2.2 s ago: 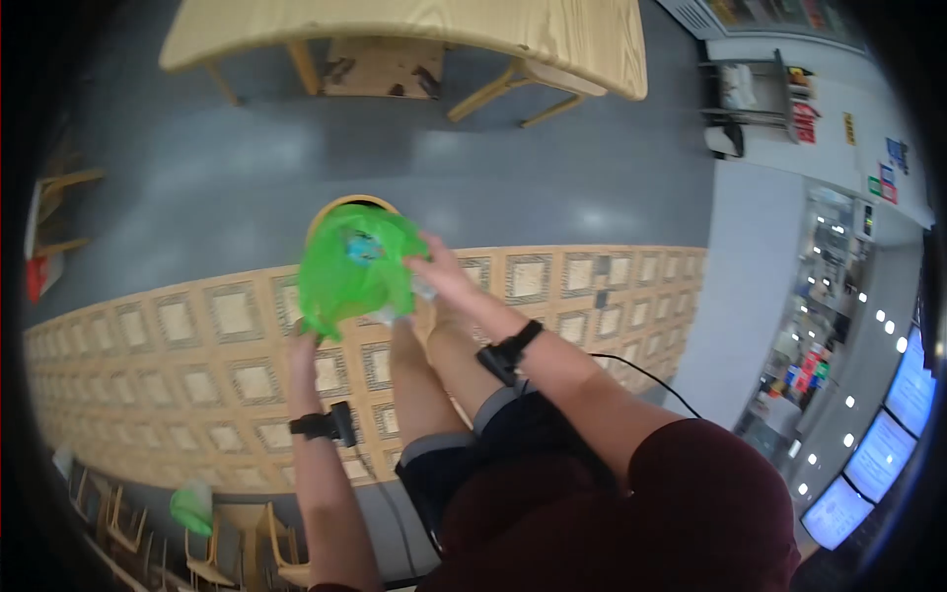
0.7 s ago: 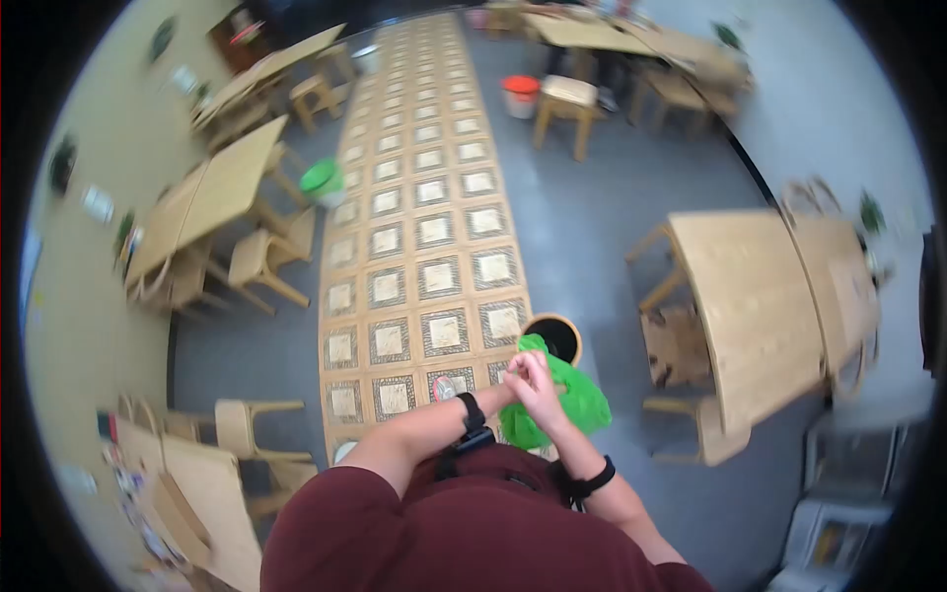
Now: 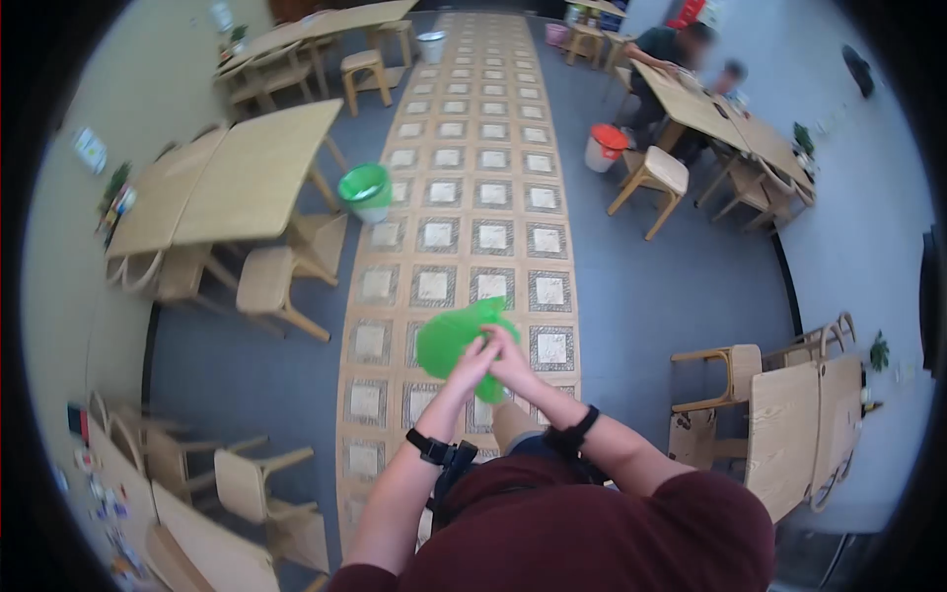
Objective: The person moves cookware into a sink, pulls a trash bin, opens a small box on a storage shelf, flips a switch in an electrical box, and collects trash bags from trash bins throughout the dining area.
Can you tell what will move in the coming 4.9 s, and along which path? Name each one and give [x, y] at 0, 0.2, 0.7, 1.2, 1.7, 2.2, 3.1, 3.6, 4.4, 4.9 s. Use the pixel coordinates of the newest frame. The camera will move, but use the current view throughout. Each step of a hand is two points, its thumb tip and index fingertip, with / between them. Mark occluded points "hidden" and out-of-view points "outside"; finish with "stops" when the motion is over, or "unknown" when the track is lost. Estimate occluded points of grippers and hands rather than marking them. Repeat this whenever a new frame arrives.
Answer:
green plastic trash bag: [459, 343] [438, 264] [402, 150] [401, 99] [416, 111] [429, 124] [413, 101] [440, 65] [499, 39] [522, 46]
green trash bag with tissues: [364, 186] [364, 186] [364, 186] [364, 186] [364, 186] [364, 186] [376, 110] [404, 7] [476, 26] [509, 36]
left hand: [497, 335]/[502, 340] [462, 242]/[465, 249] [366, 166]/[370, 173] [353, 162]/[356, 166] [343, 192]/[341, 203] [344, 198]/[349, 209] [367, 113]/[369, 117] [393, 7]/[395, 13] [477, 30]/[481, 38] [503, 38]/[507, 43]
right hand: [482, 353]/[484, 327] [451, 256]/[452, 233] [413, 142]/[407, 141] [428, 88]/[427, 87] [434, 98]/[433, 97] [445, 105]/[443, 105] [432, 91]/[431, 92] [439, 60]/[440, 72] [477, 31]/[481, 28] [544, 50]/[543, 52]

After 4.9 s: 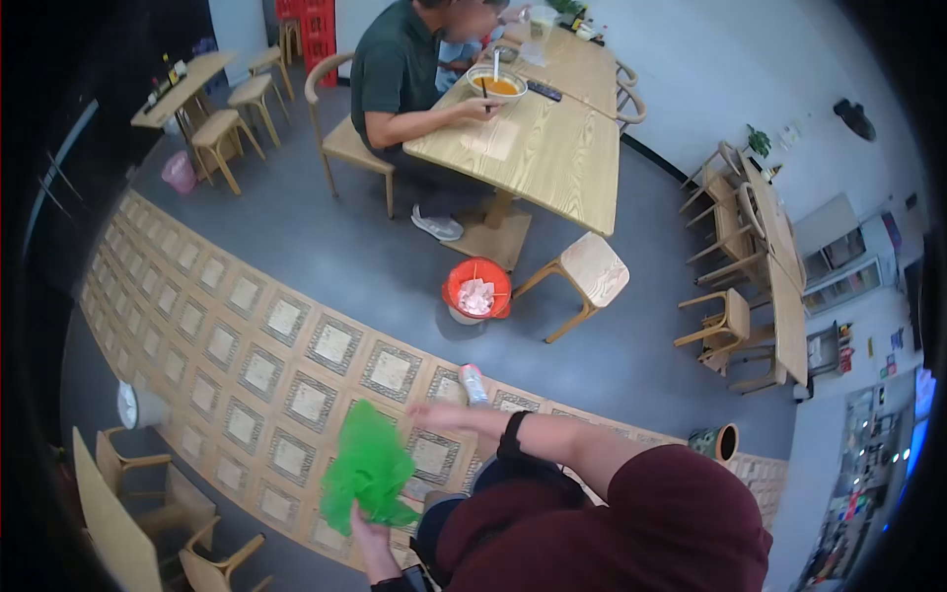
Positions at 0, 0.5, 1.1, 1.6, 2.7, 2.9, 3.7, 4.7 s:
green plastic trash bag: [370, 451] [387, 423] [401, 420] [398, 423] [398, 426] [395, 424] [304, 466] [82, 404]
green trash bag with tissues: [355, 491] [403, 441] [388, 431] [368, 437] [378, 449] [377, 449] [304, 505] [79, 413]
red plastic trash bag: [476, 290] [476, 290] [469, 285] [467, 285] [447, 280] [442, 280] [408, 261] [78, 376]
left hand: [352, 501]/[362, 489] [366, 476]/[372, 472] [382, 462]/[386, 464] [392, 472]/[396, 477] [401, 473]/[406, 478] [401, 472]/[406, 478] [313, 505]/[313, 501] [82, 364]/[86, 369]
right hand: [415, 421]/[406, 413] [509, 316]/[507, 322] [504, 292]/[505, 290] [492, 263]/[494, 263] [445, 315]/[443, 304] [436, 305]/[438, 298] [413, 236]/[414, 239] [80, 373]/[86, 377]

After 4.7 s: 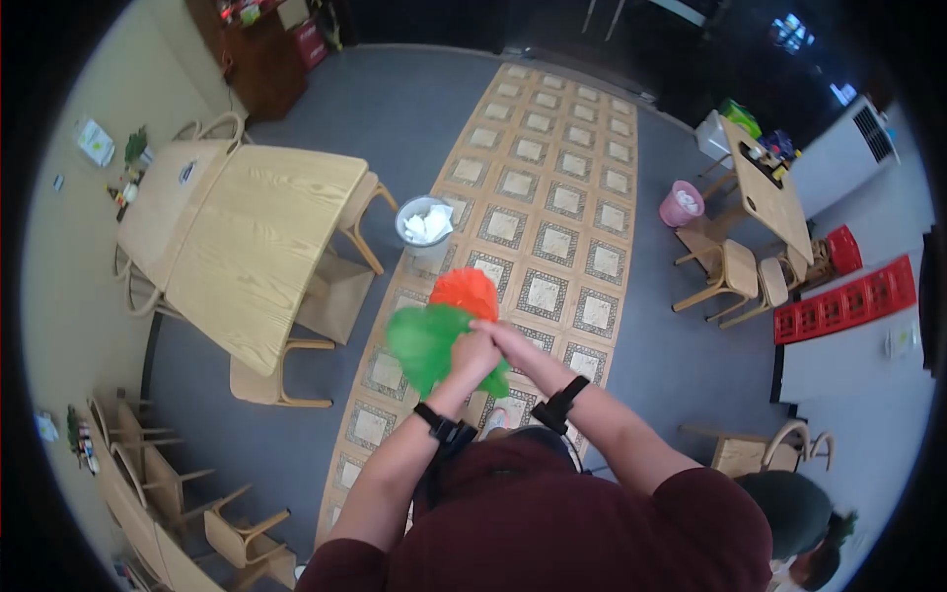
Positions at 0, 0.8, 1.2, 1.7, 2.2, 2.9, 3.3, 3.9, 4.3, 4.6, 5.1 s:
green plastic trash bag: [429, 343] [496, 165] [497, 182] [468, 174] [448, 175] [433, 199] [430, 188] [439, 143] [533, 103] [577, 94] [662, 89]
green trash bag with tissues: [414, 363] [510, 177] [497, 197] [474, 183] [455, 179] [467, 200] [453, 195] [480, 144] [543, 110] [587, 90] [653, 66]
red plastic trash bag: [465, 295] [535, 146] [526, 164] [494, 156] [468, 154] [449, 189] [444, 173] [461, 137] [525, 80] [579, 78] [664, 78]
clear trash bag with tissues: [425, 222] [425, 222] [425, 222] [418, 199] [416, 216] [410, 201] [405, 168] [438, 49] [525, 26] [575, 18] [622, 74]
left hand: [495, 348]/[489, 347] [404, 239]/[403, 249] [408, 250]/[412, 261] [410, 223]/[406, 225] [405, 237]/[402, 239] [429, 208]/[428, 211] [407, 188]/[406, 190] [422, 73]/[420, 75] [493, 27]/[492, 26] [546, 2]/[544, 1] [628, 60]/[627, 70]
right hand: [475, 325]/[472, 334] [536, 156]/[538, 157] [532, 165]/[531, 168] [500, 162]/[500, 162] [477, 160]/[481, 161] [434, 212]/[440, 214] [448, 186]/[453, 184] [459, 144]/[455, 159] [530, 88]/[527, 95] [561, 75]/[557, 80] [629, 63]/[630, 67]

